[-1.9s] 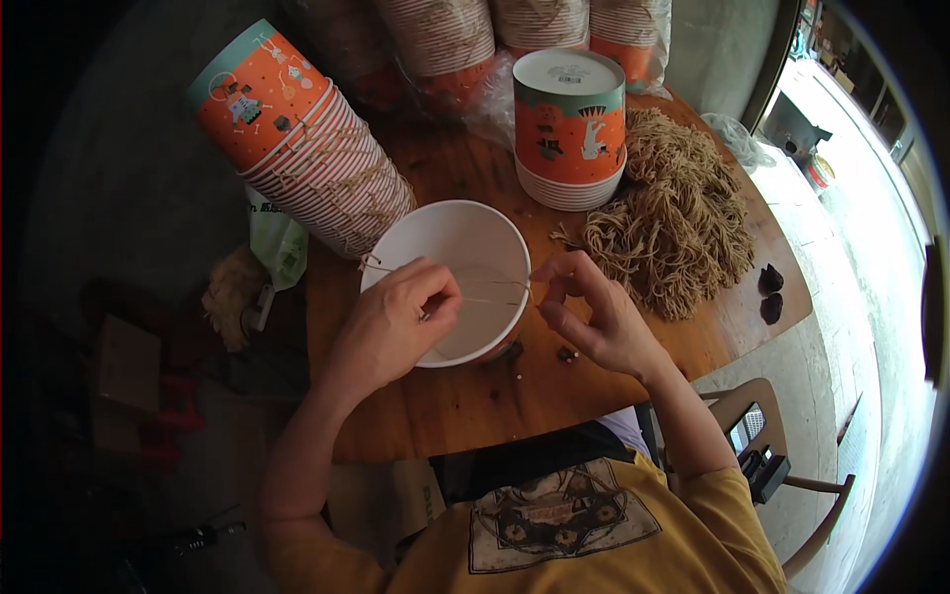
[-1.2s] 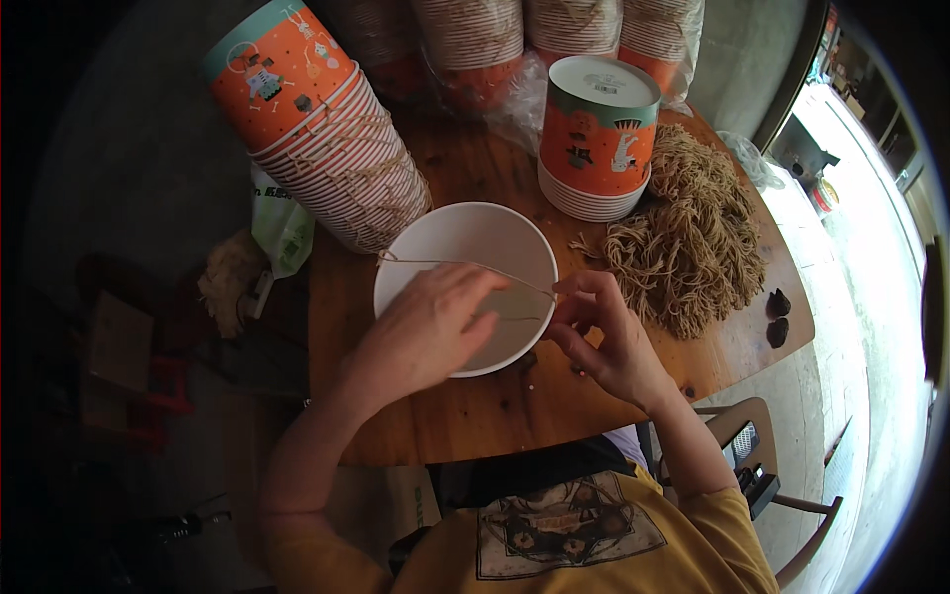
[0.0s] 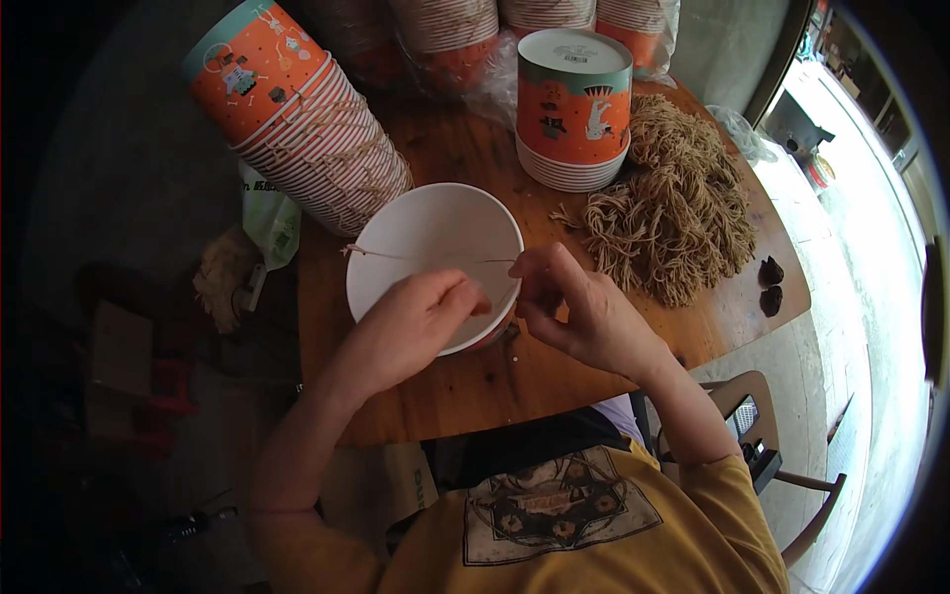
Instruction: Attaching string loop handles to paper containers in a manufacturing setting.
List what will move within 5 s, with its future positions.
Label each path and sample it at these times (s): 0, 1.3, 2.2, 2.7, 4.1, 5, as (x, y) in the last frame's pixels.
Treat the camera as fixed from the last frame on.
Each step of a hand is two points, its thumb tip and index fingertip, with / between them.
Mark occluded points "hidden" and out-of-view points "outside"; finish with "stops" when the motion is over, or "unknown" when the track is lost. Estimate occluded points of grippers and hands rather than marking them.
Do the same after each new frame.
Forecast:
orange and teal paper bucket: (436, 270) (440, 276) (463, 271) (468, 273) (470, 254) (474, 257)
tan twine string: (460, 263) (511, 244) (414, 267) (516, 218) (539, 228) (543, 209)
left hand: (473, 288)/(475, 304) (504, 243)/(513, 232) (529, 267)/(534, 256) (529, 249)/(540, 267) (520, 204)/(547, 222) (557, 241)/(553, 225)
right hand: (531, 312)/(523, 274) (545, 293)/(546, 254) (536, 256)/(519, 230) (549, 210)/(552, 191) (569, 230)/(569, 232) (598, 262)/(586, 238)

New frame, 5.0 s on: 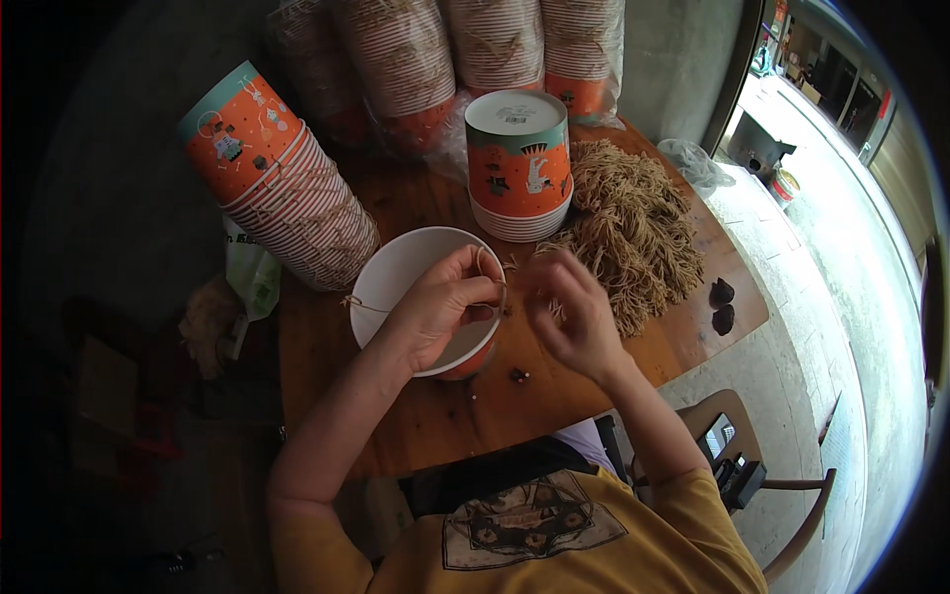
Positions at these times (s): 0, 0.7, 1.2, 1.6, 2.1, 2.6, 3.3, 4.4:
orange and teal paper bucket: (429, 304) (438, 305) (433, 313) (431, 310) (432, 309) (424, 312) (406, 306) (405, 304)
tan twine string: (487, 260) (508, 268) (497, 295) (504, 293) (503, 288) (485, 274) (393, 284) (392, 283)
left hand: (501, 287)/(497, 273) (506, 293)/(501, 255) (498, 310)/(504, 275) (500, 310)/(498, 280) (495, 299)/(487, 282) (487, 306)/(480, 292) (464, 305)/(454, 286) (457, 316)/(453, 297)
right hand: (539, 303)/(525, 282) (531, 275)/(521, 268) (510, 294)/(512, 288) (524, 272)/(516, 269) (525, 281)/(515, 275) (506, 282)/(517, 269) (480, 310)/(485, 301) (476, 310)/(482, 301)

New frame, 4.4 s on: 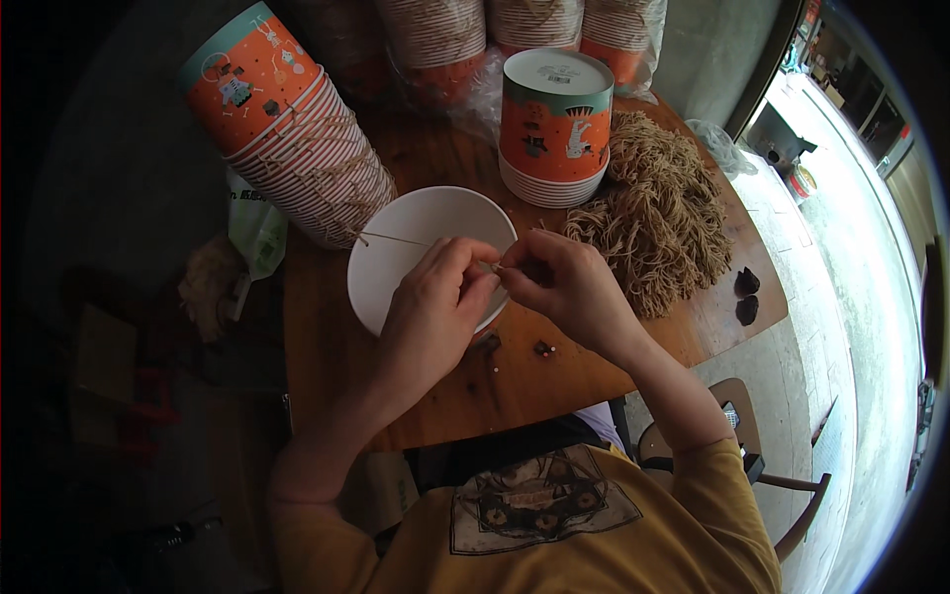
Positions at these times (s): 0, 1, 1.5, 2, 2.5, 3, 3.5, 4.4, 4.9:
tan twine string: (419, 244) (410, 241) (415, 241) (419, 239) (424, 240) (420, 237) (430, 246) stops
left hand: (490, 284)/(487, 262) (497, 271)/(490, 239) (503, 277)/(495, 227) (513, 269)/(497, 231) (522, 272)/(497, 240) (520, 276)/(511, 237) (514, 278)/(506, 245) (520, 296)/(519, 253) (505, 289)/(506, 279)
right hand: (511, 278)/(516, 268) (516, 271)/(522, 264) (518, 276)/(522, 267) (533, 279)/(539, 261) (545, 286)/(534, 275) (529, 285)/(534, 266) (547, 278)/(534, 273) (541, 275)/(531, 282) (545, 279)/(539, 288)

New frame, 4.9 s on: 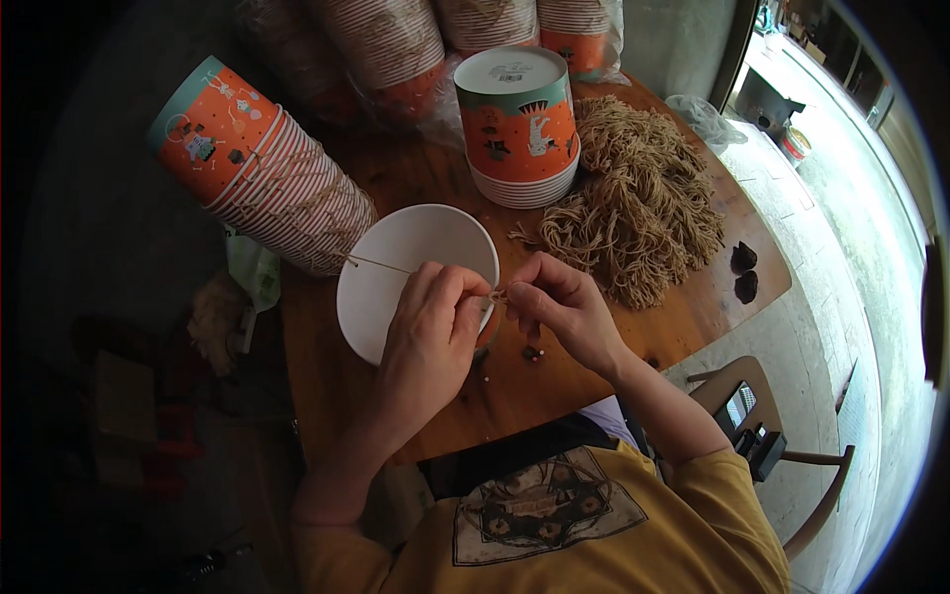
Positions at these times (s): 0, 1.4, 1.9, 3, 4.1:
orange and teal paper bucket: (419, 287) (425, 284) (425, 284) (384, 308) (309, 440)
tan twine string: (401, 270) (420, 264) (431, 267) (434, 278) (428, 244)
left hand: (476, 301)/(476, 291) (480, 310)/(477, 293) (476, 306)/(473, 298) (454, 338)/(443, 327) (352, 286)/(350, 245)
right hand: (516, 286)/(513, 295) (510, 318)/(521, 287) (522, 303)/(526, 299) (519, 301)/(511, 276) (497, 302)/(475, 243)

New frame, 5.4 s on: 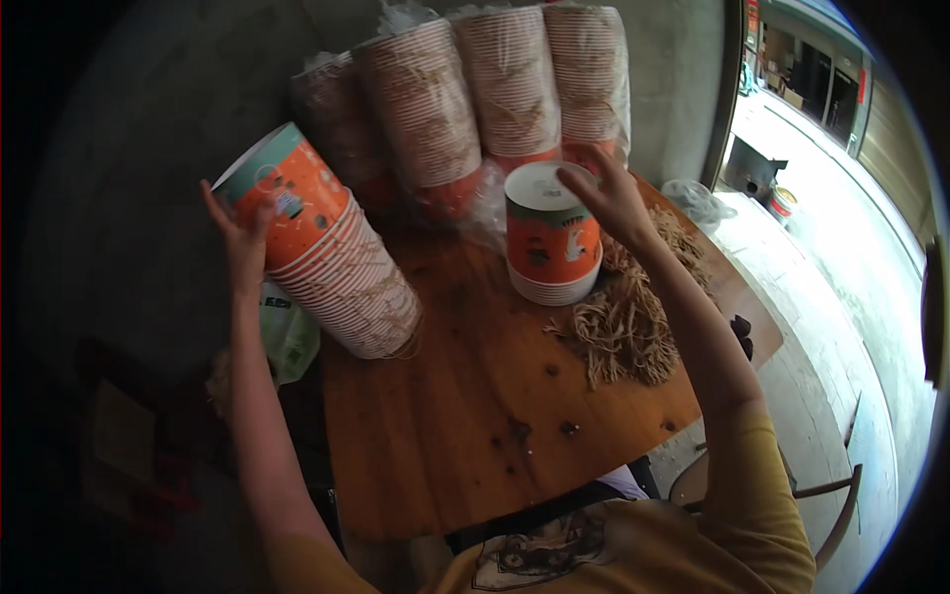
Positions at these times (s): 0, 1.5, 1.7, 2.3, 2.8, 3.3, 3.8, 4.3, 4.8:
orange and teal paper bucket: (552, 223) (510, 225) (481, 279) (487, 338) (488, 330) (488, 330) (482, 327) (494, 339) (491, 337)
tan twine string: hidden hidden hidden (603, 350) (611, 390) (600, 419) (587, 463) (515, 368) (618, 402)
left hand: (270, 196)/(207, 184) (522, 318)/(510, 277) (465, 347)/(468, 326) (511, 355)/(498, 346) (566, 456)/(560, 398) (490, 521)/(482, 514) (513, 376)/(513, 349) (488, 370)/(493, 343) (504, 369)/(508, 344)
right hand: (560, 177)/(566, 149) (600, 186)/(570, 173) (592, 276)/(583, 269) (625, 336)/(625, 326) (566, 479)/(561, 459) (518, 516)/(518, 503) (457, 593)/(445, 588) (526, 379)/(538, 371) (524, 371)/(541, 365)

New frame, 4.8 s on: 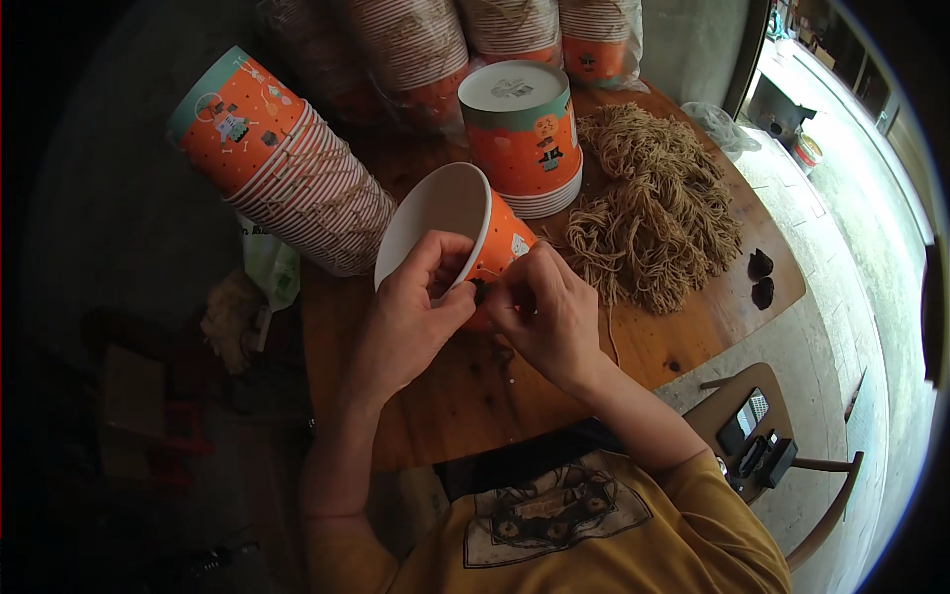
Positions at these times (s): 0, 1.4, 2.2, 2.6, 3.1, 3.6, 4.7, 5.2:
orange and teal paper bucket: (454, 248) (459, 251) (474, 240) (473, 240) (492, 238) stops
tan twine string: (610, 334) (612, 335) (552, 248) (553, 197) (562, 203) (564, 206) (576, 230) (571, 233)
left hand: (471, 286)/(477, 257) (487, 274)/(502, 264) (496, 203)/(500, 213) (549, 205)/(548, 207) (561, 227)/(561, 229) (569, 224)/(569, 228) (563, 229)/(569, 224) (558, 236)/(559, 223)
right hand: (497, 289)/(516, 282) (508, 293)/(524, 284) (559, 255)/(567, 232) (566, 199)/(558, 187) (555, 178)/(552, 171) (552, 182)/(553, 173) (567, 255)/(570, 248) (586, 233)/(585, 218)

